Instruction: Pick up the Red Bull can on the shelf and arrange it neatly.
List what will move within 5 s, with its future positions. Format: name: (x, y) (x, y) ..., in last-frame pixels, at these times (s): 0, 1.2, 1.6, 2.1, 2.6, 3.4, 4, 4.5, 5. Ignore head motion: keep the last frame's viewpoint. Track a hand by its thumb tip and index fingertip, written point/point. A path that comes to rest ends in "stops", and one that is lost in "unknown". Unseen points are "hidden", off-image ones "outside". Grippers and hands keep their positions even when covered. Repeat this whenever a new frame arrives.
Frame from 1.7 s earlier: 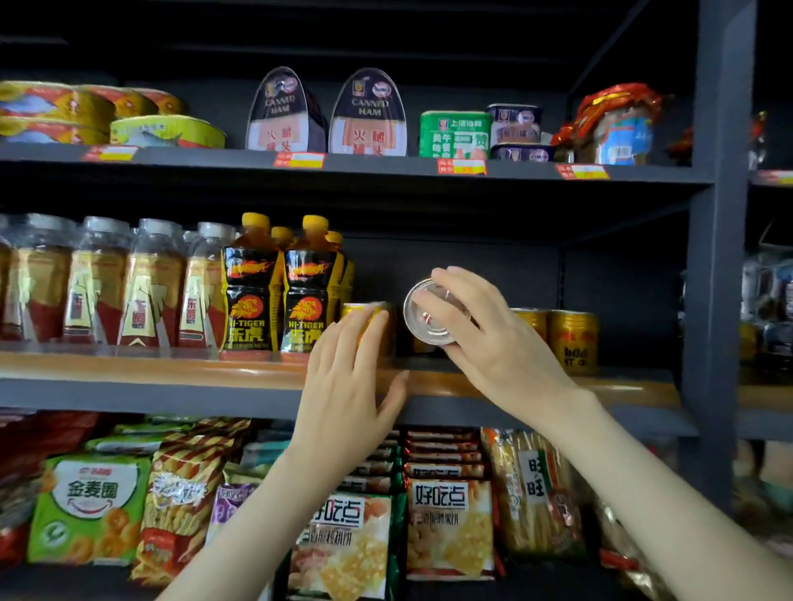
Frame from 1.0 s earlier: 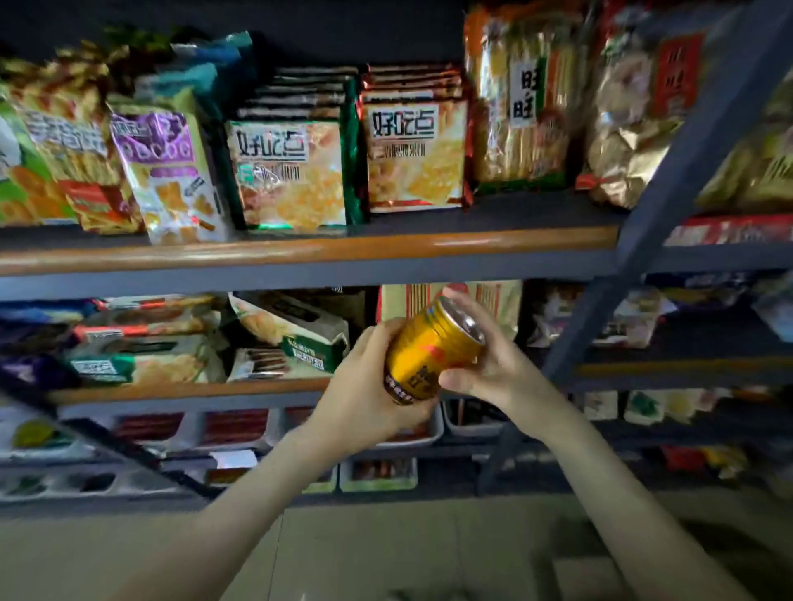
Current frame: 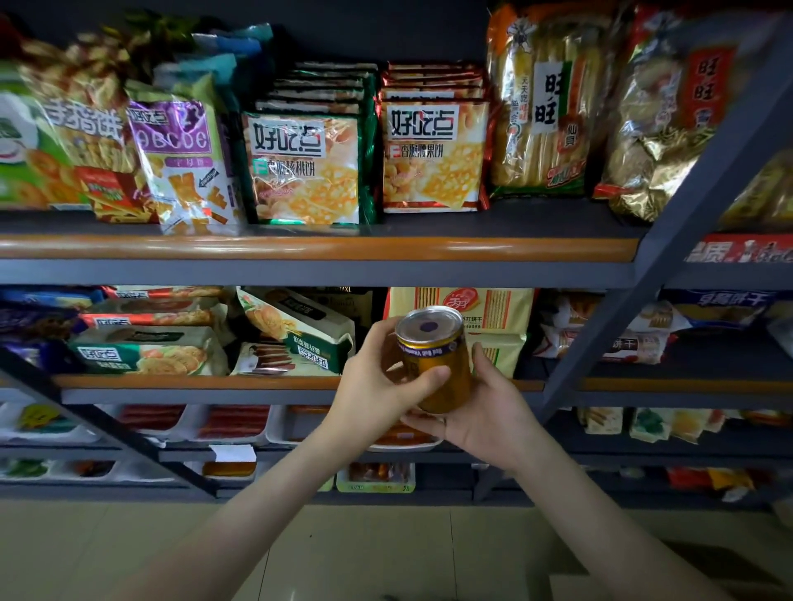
gold Red Bull can: (434, 359) (436, 242) outside hidden outside outside outside outside outside
left hand: (449, 375)/(417, 321) (465, 299)/(443, 229) (464, 14)/outside outside outside outside outside outside outside
right hand: (464, 337)/(417, 344) (442, 247)/(451, 138) (410, 143)/outside unknown

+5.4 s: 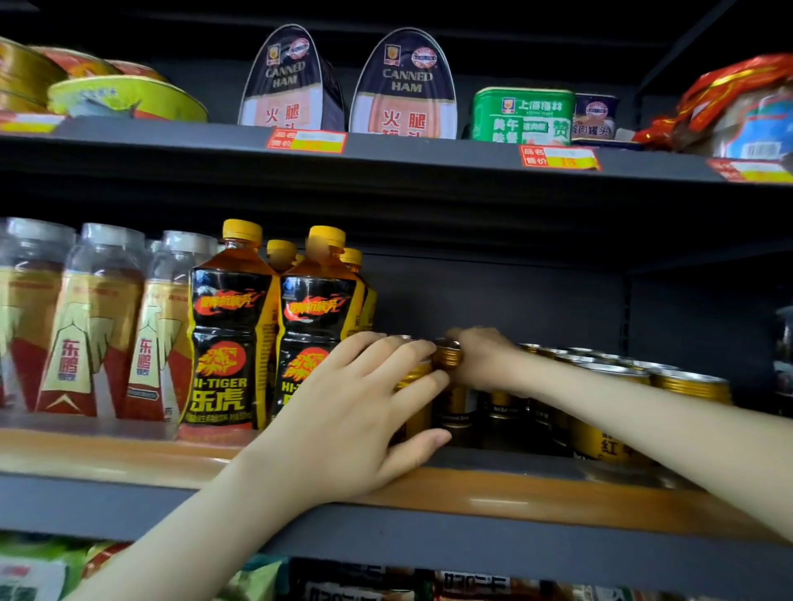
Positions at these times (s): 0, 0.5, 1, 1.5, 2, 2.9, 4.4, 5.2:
gold Red Bull can: (454, 382) (524, 355) outside outside outside outside (534, 395) (516, 392)
left hand: (440, 422)/(427, 377) (438, 409)/(418, 334) outside outside outside outside (434, 405)/(410, 354) (393, 410)/(379, 336)
right hand: (429, 376)/(437, 347) (513, 388)/(496, 284) outside outside outside outside (505, 442)/(491, 324) (518, 397)/(509, 337)

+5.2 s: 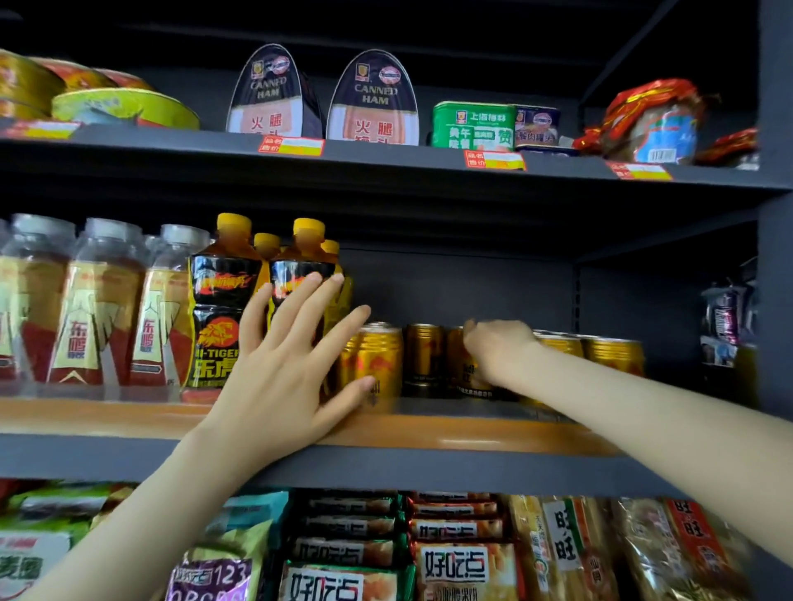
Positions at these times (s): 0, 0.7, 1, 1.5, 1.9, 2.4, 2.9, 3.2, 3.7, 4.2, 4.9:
gold Red Bull can: (423, 358) (423, 358) (423, 358) (425, 343) (423, 352) (453, 303) outside outside outside outside outside
left hand: (369, 368)/(357, 311) (358, 365)/(342, 310) (359, 366)/(343, 313) (359, 363)/(340, 314) (357, 362)/(339, 318) (363, 365)/(341, 311) outside outside outside outside outside
right hand: (480, 368)/(472, 317) (472, 376)/(426, 293) (446, 368)/(413, 291) (447, 372)/(408, 312) (435, 371)/(399, 320) (482, 354)/(453, 282) outside outside outside outside outside

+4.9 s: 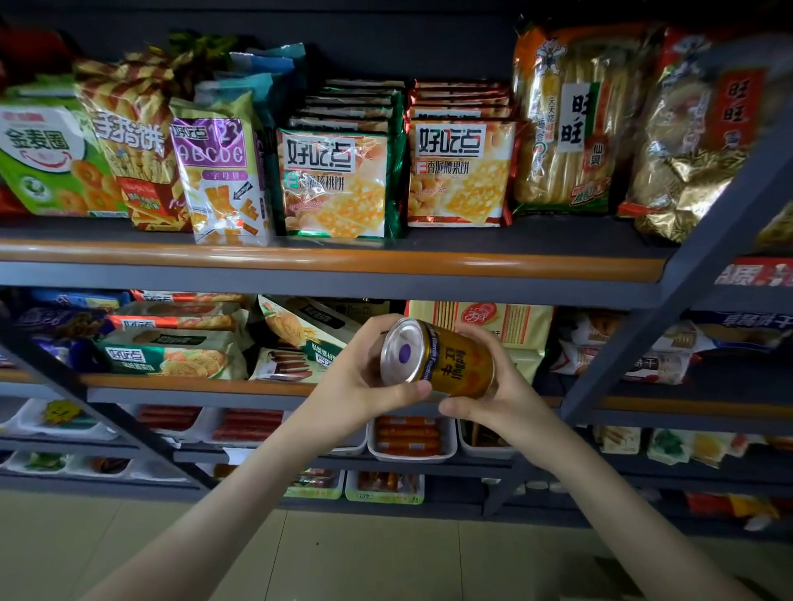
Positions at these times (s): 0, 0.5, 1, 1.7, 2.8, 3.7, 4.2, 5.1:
gold Red Bull can: (436, 359) (468, 325) (480, 317) outside outside hidden hidden hidden
left hand: (431, 382)/(416, 328) (449, 355)/(427, 324) (456, 337)/(439, 326) (760, 124)/outside outside outside outside (334, 89)/outside
right hand: (433, 410)/(448, 327) (485, 321)/(460, 313) (499, 295)/(478, 292) (765, 78)/outside outside unknown

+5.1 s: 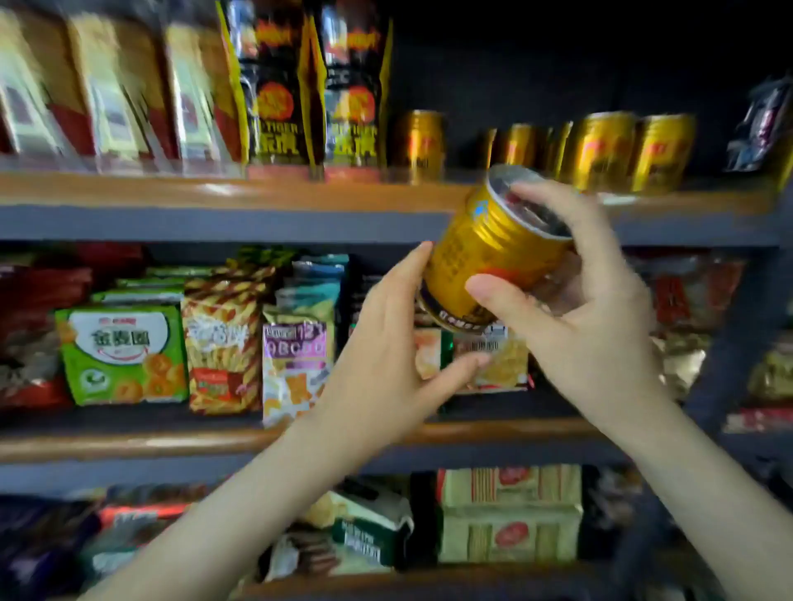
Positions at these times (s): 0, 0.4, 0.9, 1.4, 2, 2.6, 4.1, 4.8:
gold Red Bull can: (496, 250) (447, 504) (440, 508) (439, 505) (489, 514) (592, 357) (565, 127) (581, 106)
left hand: (486, 349)/(437, 247) (458, 545)/(432, 467) (465, 539)/(415, 465) (447, 488)/(440, 488) (479, 546)/(481, 451) (588, 419)/(561, 328) (427, 128)/(418, 99) (408, 115)/(390, 70)
right hand: (471, 282)/(508, 192) (426, 554)/(443, 448) (480, 486)/(423, 477) (451, 562)/(450, 470) (509, 480)/(484, 491) (586, 349)/(589, 280) (511, 164)/(509, 112) (464, 138)/(461, 54)

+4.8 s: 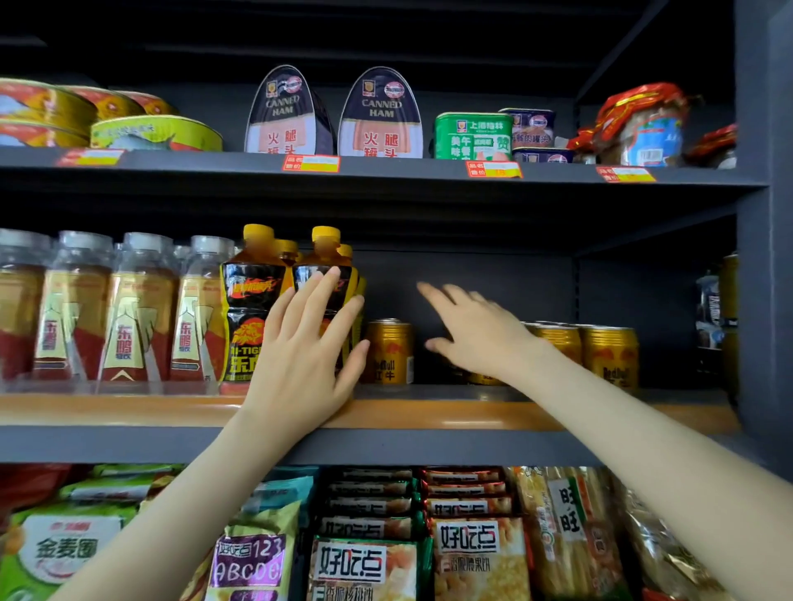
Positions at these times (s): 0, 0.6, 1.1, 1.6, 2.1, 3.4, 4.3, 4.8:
gold Red Bull can: (389, 353) (387, 344) (441, 395) outside outside outside (494, 524) (497, 335)
left hand: (362, 335)/(351, 297) (335, 370)/(317, 322) (417, 446)/(373, 369) outside outside outside (469, 522)/(462, 492) (403, 371)/(391, 343)
right hand: (423, 339)/(417, 275) (378, 353)/(363, 296) (443, 434)/(411, 386) outside outside outside (495, 563)/(477, 425) (481, 324)/(485, 277)

